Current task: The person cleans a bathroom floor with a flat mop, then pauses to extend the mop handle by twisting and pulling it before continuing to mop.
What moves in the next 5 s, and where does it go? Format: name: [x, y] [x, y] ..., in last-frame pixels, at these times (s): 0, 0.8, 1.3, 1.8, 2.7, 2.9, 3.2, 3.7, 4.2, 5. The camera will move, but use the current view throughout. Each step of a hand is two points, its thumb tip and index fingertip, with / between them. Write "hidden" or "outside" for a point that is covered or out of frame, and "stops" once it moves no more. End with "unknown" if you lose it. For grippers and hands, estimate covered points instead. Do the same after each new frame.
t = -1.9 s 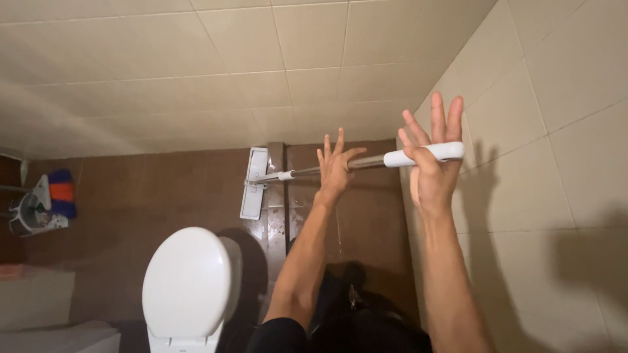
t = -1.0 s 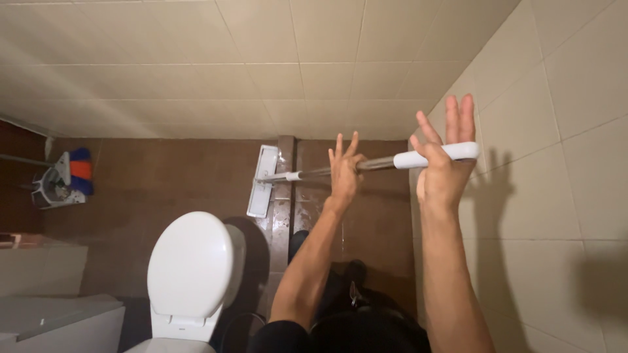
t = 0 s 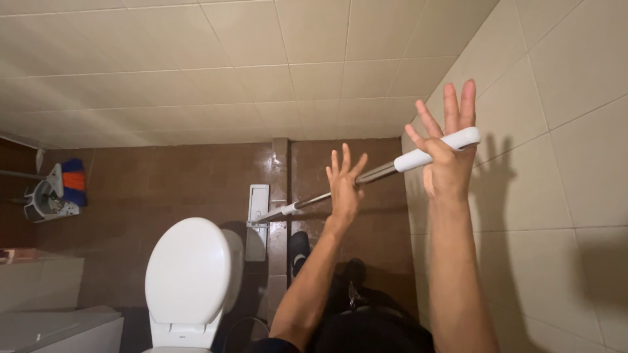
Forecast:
flat mop with metal handle: [307, 202] [295, 185] [292, 171] [292, 169] [238, 186] [231, 186] [232, 194] [273, 206] [289, 213] [200, 194]
left hand: [355, 187]/[365, 156] [347, 172]/[352, 134] [351, 169]/[351, 138] [346, 171]/[348, 138] [284, 178]/[280, 154] [268, 178]/[269, 162] [270, 186]/[260, 173] [301, 171]/[288, 171] [313, 162]/[295, 153] [237, 162]/[221, 161]
right hand: [425, 142]/[473, 84] [408, 144]/[459, 89] [402, 145]/[453, 94] [402, 146]/[441, 98] [312, 149]/[305, 122] [300, 167]/[290, 153] [298, 186]/[272, 170] [333, 179]/[308, 164] [336, 181]/[314, 168] [240, 180]/[223, 170]

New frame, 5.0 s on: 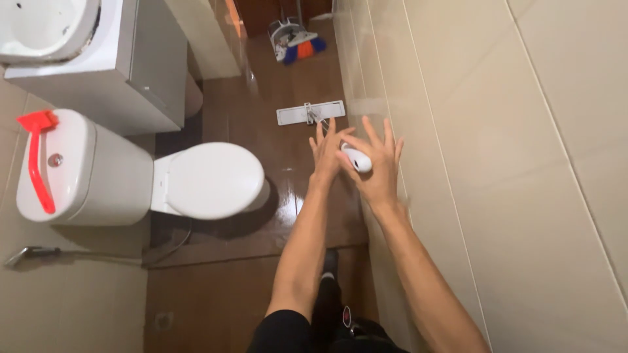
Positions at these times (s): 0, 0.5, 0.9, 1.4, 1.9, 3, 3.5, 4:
flat mop with metal handle: [316, 118] [324, 76] [320, 81] [323, 100] [295, 135] [272, 160] [254, 100] [244, 65]
left hand: [354, 144]/[353, 128] [350, 113]/[349, 100] [350, 118]/[345, 108] [355, 130]/[350, 123] [346, 150]/[346, 129] [321, 170]/[321, 145] [297, 129]/[298, 109] [289, 100]/[285, 88]
right hand: [335, 157]/[342, 137] [348, 120]/[349, 104] [345, 126]/[349, 109] [340, 146]/[345, 129] [345, 174]/[345, 150] [324, 200]/[319, 174] [290, 141]/[287, 118] [271, 105]/[269, 86]

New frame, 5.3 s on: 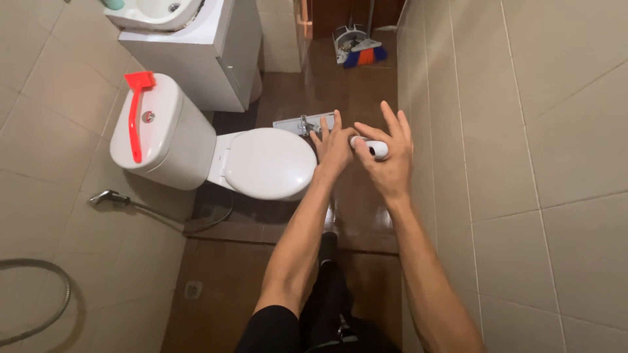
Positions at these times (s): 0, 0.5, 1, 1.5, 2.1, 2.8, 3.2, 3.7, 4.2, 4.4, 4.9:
flat mop with metal handle: [310, 127] [310, 121] [289, 66] [279, 33] [280, 31] [297, 75] [332, 103] [351, 108] [349, 70] [347, 51] [342, 19]
left hand: [354, 147]/[359, 137] [360, 132]/[365, 124] [335, 97]/[343, 90] [320, 76]/[327, 67] [314, 83]/[320, 66] [333, 115]/[337, 89] [372, 132]/[379, 105] [392, 140]/[395, 114] [382, 104]/[391, 90] [377, 93]/[385, 77] [362, 69]/[370, 51]
right hand: [356, 144]/[359, 124] [359, 129]/[365, 115] [324, 74]/[331, 62] [301, 48]/[307, 34] [292, 69]/[293, 53] [322, 110]/[320, 89] [371, 135]/[372, 112] [390, 134]/[399, 113] [383, 98]/[388, 81] [378, 78]/[385, 62] [361, 45]/[367, 32]

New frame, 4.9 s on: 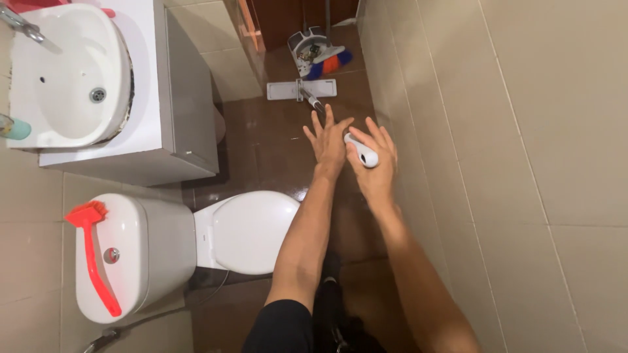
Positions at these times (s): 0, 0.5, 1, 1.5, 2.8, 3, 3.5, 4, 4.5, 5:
flat mop with metal handle: [314, 102] [315, 101] [319, 116] [343, 162] [393, 253] [389, 222] [381, 155] [379, 129] [374, 178] [362, 275]
left hand: [347, 141]/[351, 119] [352, 140]/[347, 128] [362, 155]/[350, 141] [390, 187]/[379, 171] [425, 232]/[435, 210] [422, 217]/[426, 190] [408, 164]/[412, 139] [403, 150]/[406, 133] [402, 194]/[407, 185] [421, 254]/[422, 241]
right hand: [348, 148]/[353, 130] [343, 156]/[345, 139] [353, 183]/[356, 164] [389, 226]/[392, 206] [464, 308]/[464, 275] [452, 280]/[452, 251] [433, 194]/[431, 166] [418, 181]/[418, 156] [422, 254]/[422, 229] [449, 332]/[448, 301]

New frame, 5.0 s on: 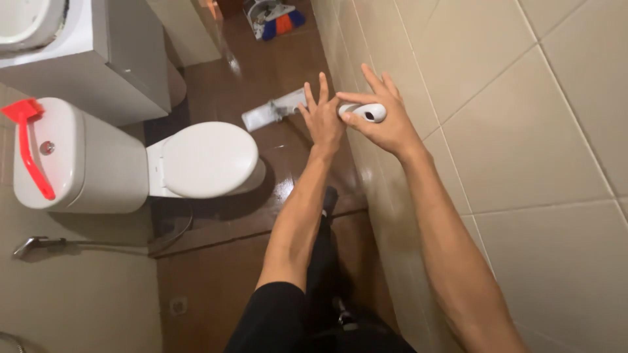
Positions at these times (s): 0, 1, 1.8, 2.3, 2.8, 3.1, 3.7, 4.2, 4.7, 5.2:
flat mop with metal handle: [284, 111] [253, 87] [219, 36] [224, 39] [259, 72] [272, 89] [298, 113] [297, 108] [288, 62] [283, 45]
left hand: [345, 110]/[345, 98] [301, 92]/[300, 76] [272, 66]/[265, 41] [280, 66]/[275, 44] [314, 90]/[312, 64] [329, 102]/[326, 79] [349, 114]/[348, 88] [341, 111]/[345, 84] [326, 83]/[327, 65] [325, 68]/[323, 45]
right hand: [344, 120]/[341, 94] [294, 99]/[288, 73] [244, 55]/[240, 30] [258, 66]/[256, 39] [295, 85]/[294, 57] [311, 104]/[311, 74] [338, 118]/[341, 83] [336, 107]/[339, 73] [312, 86]/[312, 50] [310, 73]/[309, 35]

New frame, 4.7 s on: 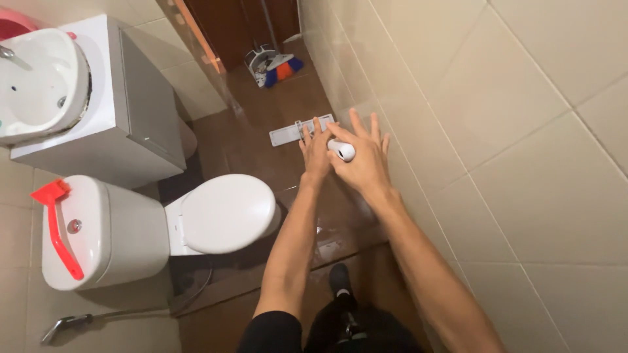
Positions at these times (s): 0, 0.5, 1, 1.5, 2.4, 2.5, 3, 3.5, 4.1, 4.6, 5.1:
flat mop with metal handle: [301, 130] [296, 116] [301, 88] [305, 62] [307, 67] [307, 71] [284, 116] [265, 130] [251, 96] [245, 81] [246, 95]
left hand: [339, 141]/[337, 124] [336, 128]/[332, 107] [338, 112]/[334, 87] [339, 91]/[337, 74] [344, 97]/[337, 97] [344, 101]/[337, 99] [333, 120]/[327, 111] [315, 129]/[307, 117] [299, 108]/[292, 105] [290, 93]/[285, 93] [295, 110]/[285, 109]
right hand: [330, 157]/[327, 124] [326, 144]/[322, 110] [337, 122]/[333, 92] [333, 93]/[329, 68] [329, 95]/[332, 79] [331, 97]/[333, 81] [324, 112]/[319, 95] [297, 116]/[289, 100] [292, 109]/[283, 92] [288, 100]/[277, 85] [286, 127]/[280, 107]

